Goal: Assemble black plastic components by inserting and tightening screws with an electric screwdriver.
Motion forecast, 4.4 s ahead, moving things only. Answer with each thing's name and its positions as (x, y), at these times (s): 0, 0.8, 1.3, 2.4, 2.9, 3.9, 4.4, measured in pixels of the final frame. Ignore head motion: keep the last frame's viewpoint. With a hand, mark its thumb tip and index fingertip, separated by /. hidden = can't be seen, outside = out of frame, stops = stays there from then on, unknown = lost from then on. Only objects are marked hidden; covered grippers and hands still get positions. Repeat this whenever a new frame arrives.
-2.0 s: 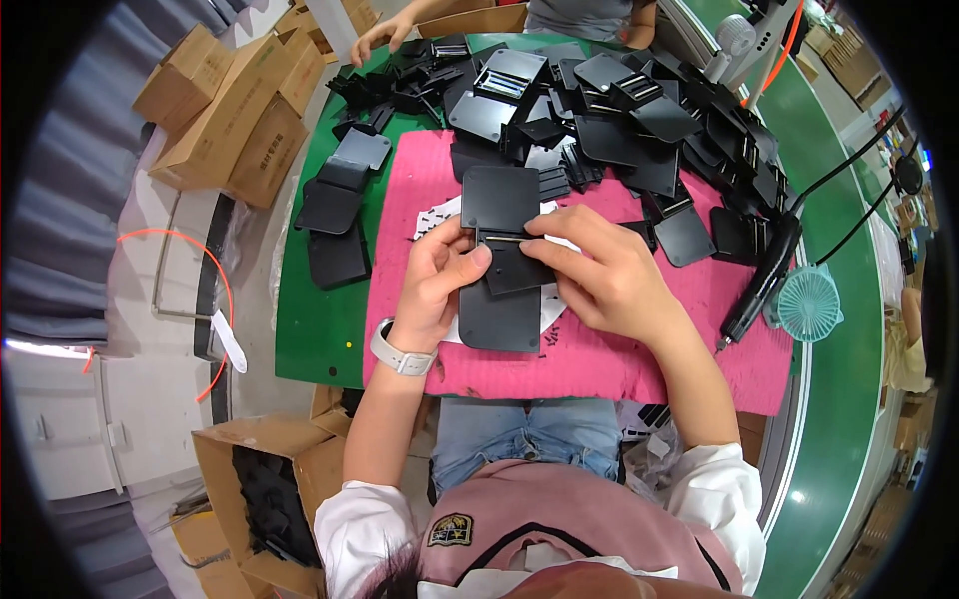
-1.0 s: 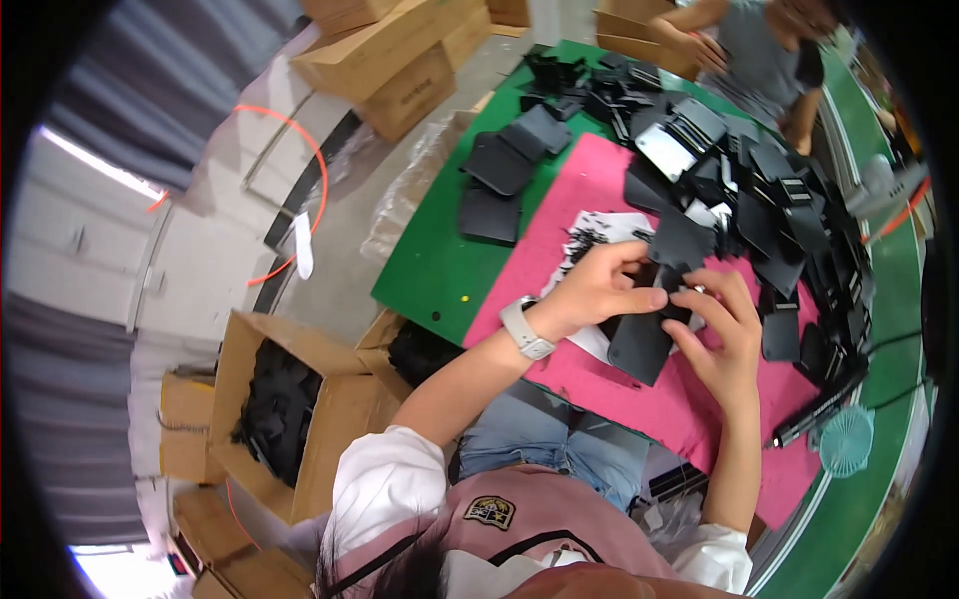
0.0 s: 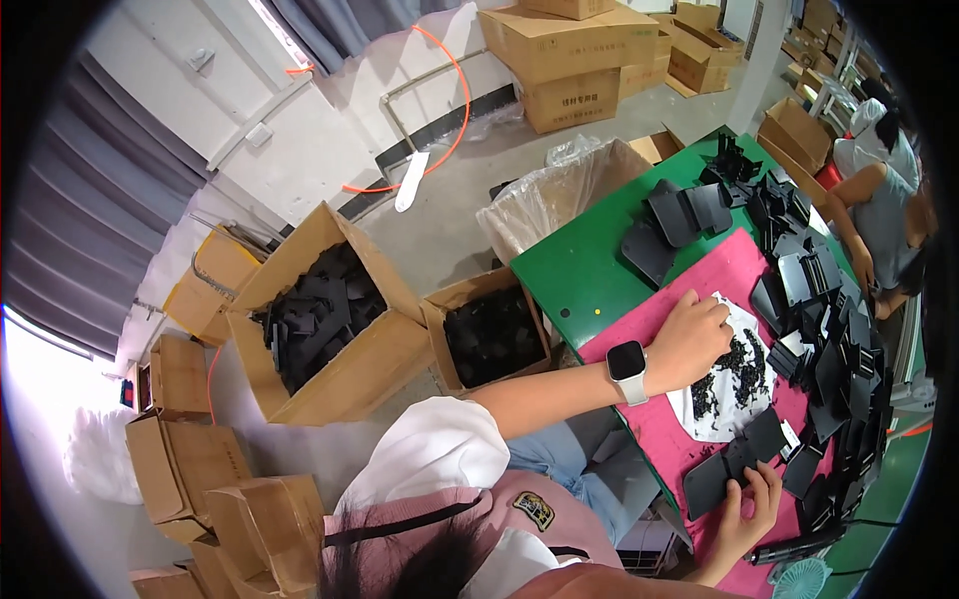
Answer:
black electric screwdriver: (797, 547) (799, 541) (813, 527) (852, 509) (851, 498) (843, 519) (828, 525)
left hand: (723, 347)/(716, 343) (726, 340)/(723, 338) (730, 349)/(729, 344) (744, 443)/(750, 441) (737, 444)/(742, 440) (729, 450)/(736, 445) (728, 451)/(735, 447)
right hand: (734, 487)/(749, 477) (818, 526)/(836, 535) (812, 520)/(845, 525) unknown

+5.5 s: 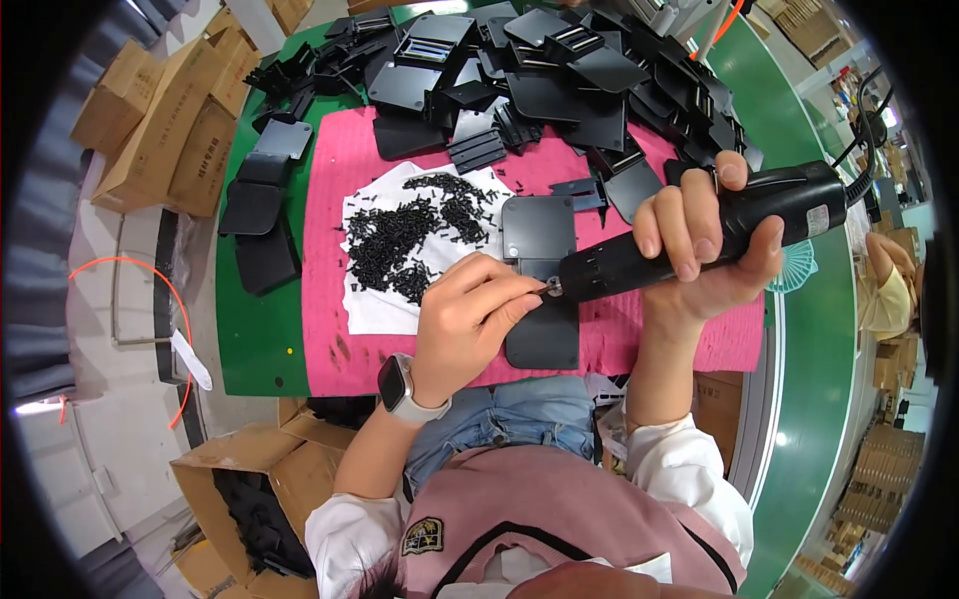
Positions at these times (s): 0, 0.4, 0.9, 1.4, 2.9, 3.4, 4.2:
black electric screwdriver: (704, 232) (699, 240) (693, 230) (700, 237) (662, 186) (700, 218) (700, 218)
black hinged plastic stand: (539, 282) (539, 282) (539, 282) (539, 282) (539, 282) (546, 270) (485, 368)
left hand: (535, 300)/(533, 286) (527, 296)/(522, 286) (530, 303)/(519, 299) (516, 277)/(495, 236) (537, 296)/(516, 248) (446, 298)/(430, 281) (487, 393)/(469, 341)
right hand: (792, 230)/(740, 165) (759, 238)/(714, 175) (764, 210)/(712, 156) (681, 282)/(645, 178) (658, 197)/(686, 157) (564, 265)/(532, 231) (639, 299)/(564, 325)

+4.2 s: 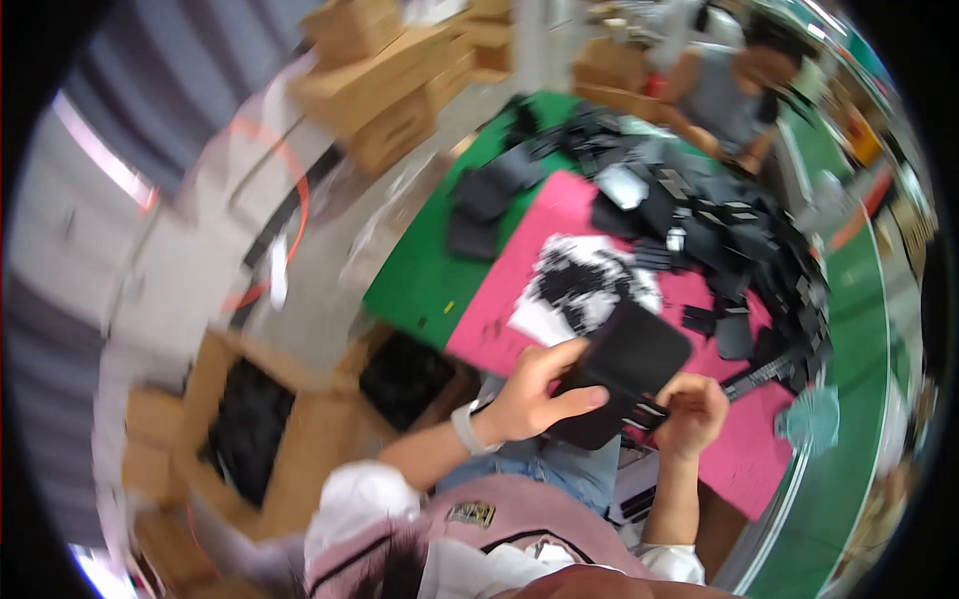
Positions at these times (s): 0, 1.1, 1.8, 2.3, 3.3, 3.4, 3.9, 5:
black hinged plastic stand: hidden (662, 194) (594, 263) (602, 283) (614, 291) (615, 298) (657, 371) (653, 368)
small black cover plate: hidden hidden (647, 256) (636, 273) (622, 291) (623, 298) (663, 370) (659, 369)
left hand: (603, 397)/(602, 364) (333, 284)/(333, 275) (586, 240)/(593, 225) (589, 255)/(602, 248) (606, 272)/(618, 261) (613, 282)/(622, 267) (597, 293)/(596, 280) (608, 286)/(606, 277)
right hand: (711, 389)/(657, 391) (665, 212)/(678, 180) (654, 271)/(660, 240) (643, 295)/(650, 281) (630, 321)/(642, 304) (624, 327)/(633, 310) (662, 397)/(671, 383) (794, 349)/(791, 330)

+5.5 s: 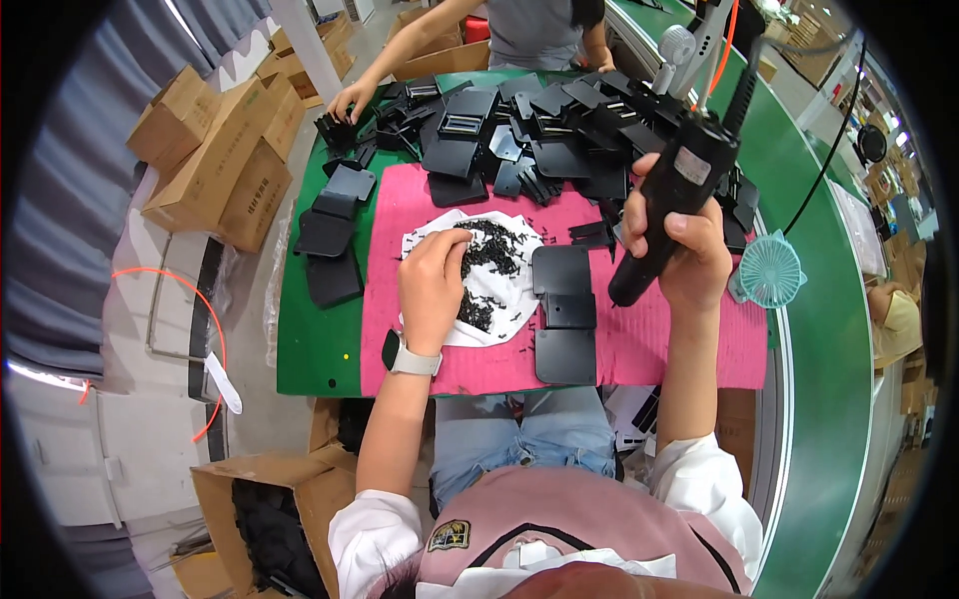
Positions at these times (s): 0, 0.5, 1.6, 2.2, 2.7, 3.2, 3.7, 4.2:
black electric screwdriver: (671, 207) (666, 211) (642, 248) (670, 236) (655, 232) (624, 231) (694, 242) (691, 262)
left hand: (464, 244)/(465, 238) (491, 256)/(486, 237) (503, 279)/(503, 260) (511, 286)/(514, 262) (543, 313)/(537, 293) (541, 314)/(536, 294) (536, 299)/(524, 268) (544, 317)/(547, 301)
right hand: (677, 221)/(639, 161) (690, 211)/(643, 153) (701, 276)/(647, 210) (666, 268)/(628, 215) (596, 270)/(591, 232) (560, 286)/(556, 246) (720, 257)/(671, 203) (751, 270)/(699, 222)

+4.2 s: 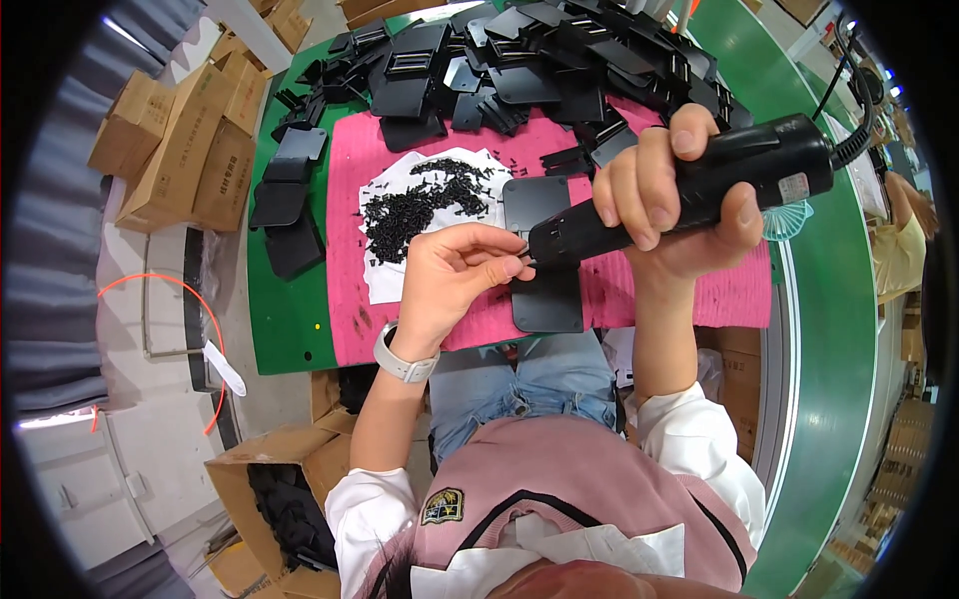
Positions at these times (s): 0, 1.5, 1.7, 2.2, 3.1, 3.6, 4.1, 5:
black electric screwdriver: (682, 190) (684, 171) (680, 165) (733, 206) (703, 179) stops
black hinged plastic stand: hidden hidden hidden hidden (438, 64) (406, 129) (411, 143) (464, 171)
small black cover plate: hidden hidden hidden hidden hidden hidden (472, 120) (469, 160)
left hand: (517, 261)/(520, 242) (553, 275)/(535, 231) (551, 274)/(535, 230) (554, 279)/(529, 240) (223, 470)/(222, 471) (371, 135)/(408, 129) (392, 136)/(397, 119) (441, 154)/(458, 141)
right hand: (759, 201)/(689, 139) (624, 199)/(615, 164) (629, 193)/(613, 163) (731, 227)/(692, 167) (462, 105)/(461, 47) (467, 158)/(432, 114) (475, 145)/(477, 108) (490, 181)/(480, 150)

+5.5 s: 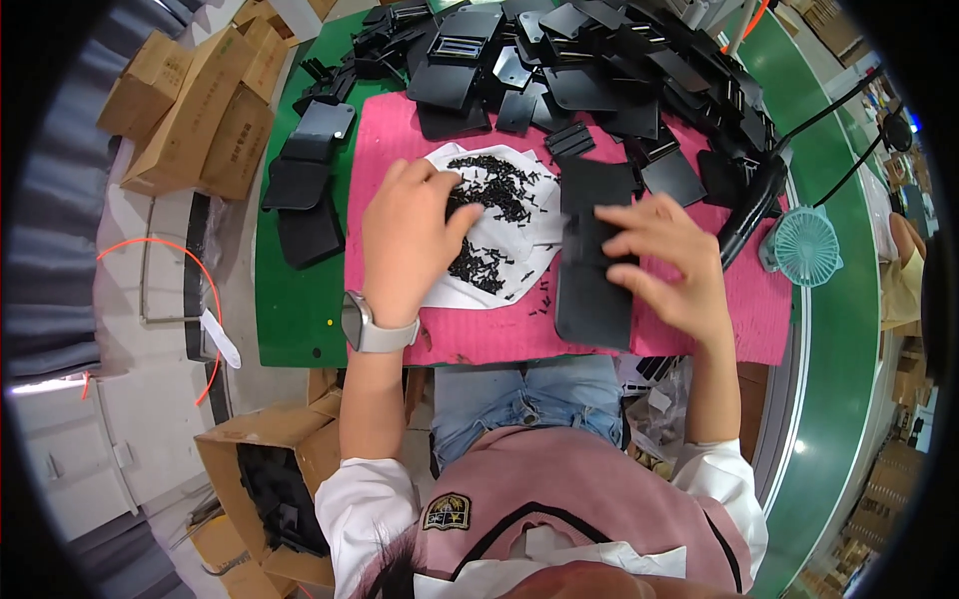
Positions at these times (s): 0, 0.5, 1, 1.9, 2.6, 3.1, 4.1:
black electric screwdriver: (752, 207) (752, 207) (726, 195) (762, 212) (758, 249) (770, 229) (691, 183)
black hinged plastic stand: (596, 252) (579, 272) stops
small black cover plate: (602, 243) (587, 273) stops
left hand: (472, 200)/(457, 180) (457, 187)/(448, 188) (437, 174)/(431, 178) (551, 212)/(564, 217) (551, 217)/(564, 228) (552, 230)/(545, 232) (557, 262)/(544, 275)
right hand: (614, 272)/(615, 242) (744, 206)/(758, 200) (719, 175)/(750, 169) (859, 261)/(816, 155) (822, 345)/(795, 222) (848, 279)/(799, 176) (621, 233)/(615, 183)

